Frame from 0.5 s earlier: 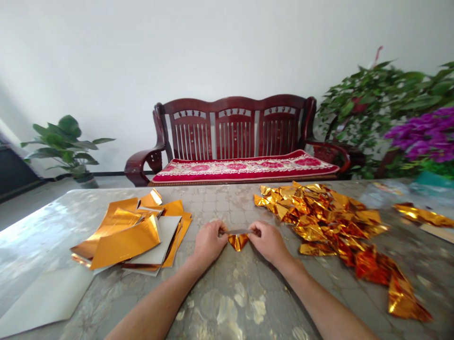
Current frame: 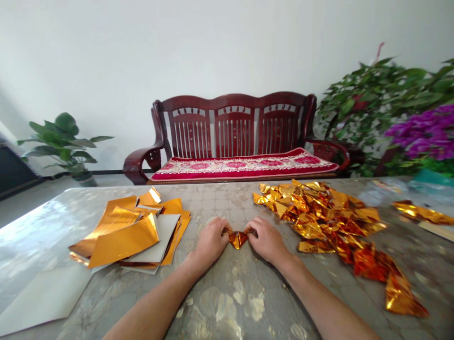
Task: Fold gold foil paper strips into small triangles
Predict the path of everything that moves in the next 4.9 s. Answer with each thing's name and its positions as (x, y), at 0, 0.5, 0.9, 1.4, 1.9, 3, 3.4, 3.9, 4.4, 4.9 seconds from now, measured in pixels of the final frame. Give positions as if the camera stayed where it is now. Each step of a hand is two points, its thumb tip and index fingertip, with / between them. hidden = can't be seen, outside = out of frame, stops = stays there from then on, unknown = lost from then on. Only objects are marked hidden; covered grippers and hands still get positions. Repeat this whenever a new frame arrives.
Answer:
left hand: (224, 234)/(230, 234) (225, 233)/(230, 235) (232, 236)/(231, 237) (231, 239)/(230, 243) (232, 248)/(239, 241) (228, 254)/(235, 240) (228, 255)/(236, 240) stops
right hand: (253, 233)/(247, 234) (247, 233)/(247, 235) (247, 233)/(245, 236) (246, 234)/(246, 241) (255, 239)/(244, 244) (250, 242)/(238, 232) (254, 242)/(245, 234) (249, 236)/(250, 234) (245, 240)/(247, 231) (241, 243)/(245, 231)

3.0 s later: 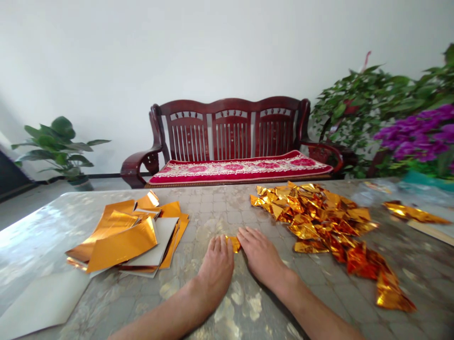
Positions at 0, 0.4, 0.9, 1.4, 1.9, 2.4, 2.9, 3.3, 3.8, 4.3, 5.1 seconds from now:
left hand: (226, 256)/(232, 241) (226, 257)/(234, 241) (228, 257)/(238, 243) (228, 255)/(235, 243) (229, 257)/(234, 243) (228, 256)/(234, 242) (229, 253)/(235, 245) (237, 256)/(234, 247) (233, 254)/(233, 247) (231, 255)/(236, 244) (227, 246)/(231, 241)
right hand: (247, 243)/(236, 234) (251, 243)/(243, 236) (246, 237)/(247, 235) (242, 241)/(244, 233) (238, 245)/(242, 232) (246, 232)/(245, 237) (246, 239)/(247, 241) (246, 241)/(247, 243) (244, 240)/(247, 249) (241, 238)/(246, 253) (239, 252)/(235, 250)

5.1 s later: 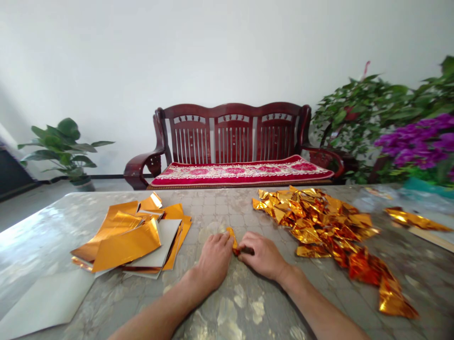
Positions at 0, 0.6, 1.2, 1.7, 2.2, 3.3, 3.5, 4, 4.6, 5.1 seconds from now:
folded gold foil piece: (235, 245) (234, 234) (238, 231) (237, 232) (238, 234) (239, 235) (237, 235) (237, 235) (237, 234) (234, 237)
left hand: (229, 249)/(234, 243) (232, 233)/(237, 233) (236, 237)/(237, 230) (228, 233)/(228, 225) (232, 236)/(234, 235) (232, 241)/(236, 238) (231, 239)/(234, 240) (235, 243)/(238, 241) (232, 240)/(241, 235) (234, 236)/(233, 231)
right hand: (242, 255)/(238, 253) (249, 227)/(244, 226) (246, 233)/(244, 231) (247, 232)/(243, 235) (245, 234)/(241, 235) (245, 233)/(241, 233) (240, 236)/(239, 228) (238, 236)/(237, 235) stops

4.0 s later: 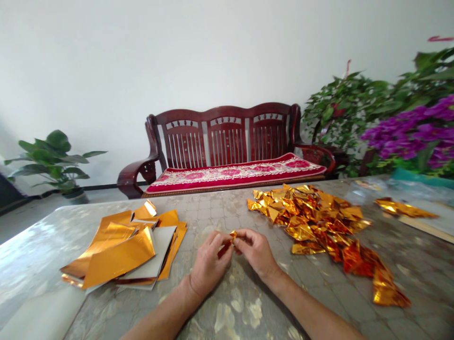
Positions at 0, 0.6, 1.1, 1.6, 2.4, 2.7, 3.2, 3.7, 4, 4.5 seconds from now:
folded gold foil piece: (231, 238) (231, 237) (229, 241) (228, 247) (231, 250) (231, 249) (232, 239) stops
left hand: (229, 246)/(232, 243) (226, 244)/(235, 238) (228, 239)/(228, 234) (234, 239)/(229, 234) (232, 242)/(232, 241) (231, 242)/(232, 243) (230, 244)/(235, 242) (228, 241)/(230, 238) (229, 240)/(230, 240) (227, 240)/(230, 243)
right hand: (232, 239)/(231, 238) (234, 237)/(232, 238) (232, 239)/(233, 239) (232, 247)/(233, 238) (239, 237)/(232, 239) (239, 240)/(230, 240) (237, 241)/(230, 242) (230, 240)/(232, 249) (231, 240)/(228, 246) (233, 240)/(233, 235)

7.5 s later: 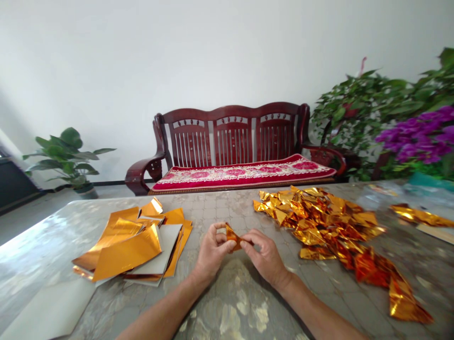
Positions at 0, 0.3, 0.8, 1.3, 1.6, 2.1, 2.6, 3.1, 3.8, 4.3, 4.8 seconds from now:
folded gold foil piece: (233, 238) (233, 244) (235, 243) (237, 246) (237, 247) stops
left hand: (237, 240)/(228, 226) (237, 241)/(231, 235) (233, 238)/(233, 245) (232, 243)/(235, 247) (235, 244)/(237, 250) (237, 244)/(238, 245) (241, 247)/(241, 248) (236, 247)/(242, 249) (236, 246)/(241, 248) (236, 242)/(239, 245) (244, 241)/(239, 245)
right hand: (243, 241)/(239, 246) (241, 244)/(239, 252) (241, 242)/(239, 247) (243, 239)/(242, 243) (242, 239)/(240, 243) (244, 240)/(239, 240) (245, 242)/(241, 245) (245, 240)/(241, 246) (246, 238)/(242, 243) (242, 239)/(240, 242) (245, 233)/(241, 235)

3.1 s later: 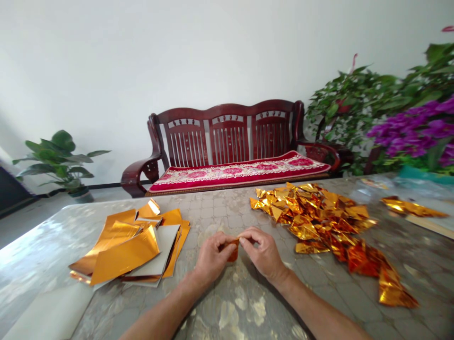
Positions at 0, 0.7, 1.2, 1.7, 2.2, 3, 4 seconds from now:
folded gold foil piece: (233, 248) (234, 248) (232, 249) (234, 248) (234, 248) (235, 238) (234, 235)
left hand: (233, 245)/(239, 247) (234, 244)/(238, 246) (233, 240)/(236, 242) (240, 239)/(236, 242) (238, 239)/(237, 243) (234, 239)/(231, 230) (226, 231)/(227, 227)
right hand: (242, 238)/(238, 243) (242, 236)/(239, 240) (239, 237)/(237, 240) (241, 230)/(237, 233) (237, 235)/(234, 236) (245, 227)/(244, 231) (244, 231)/(245, 234)

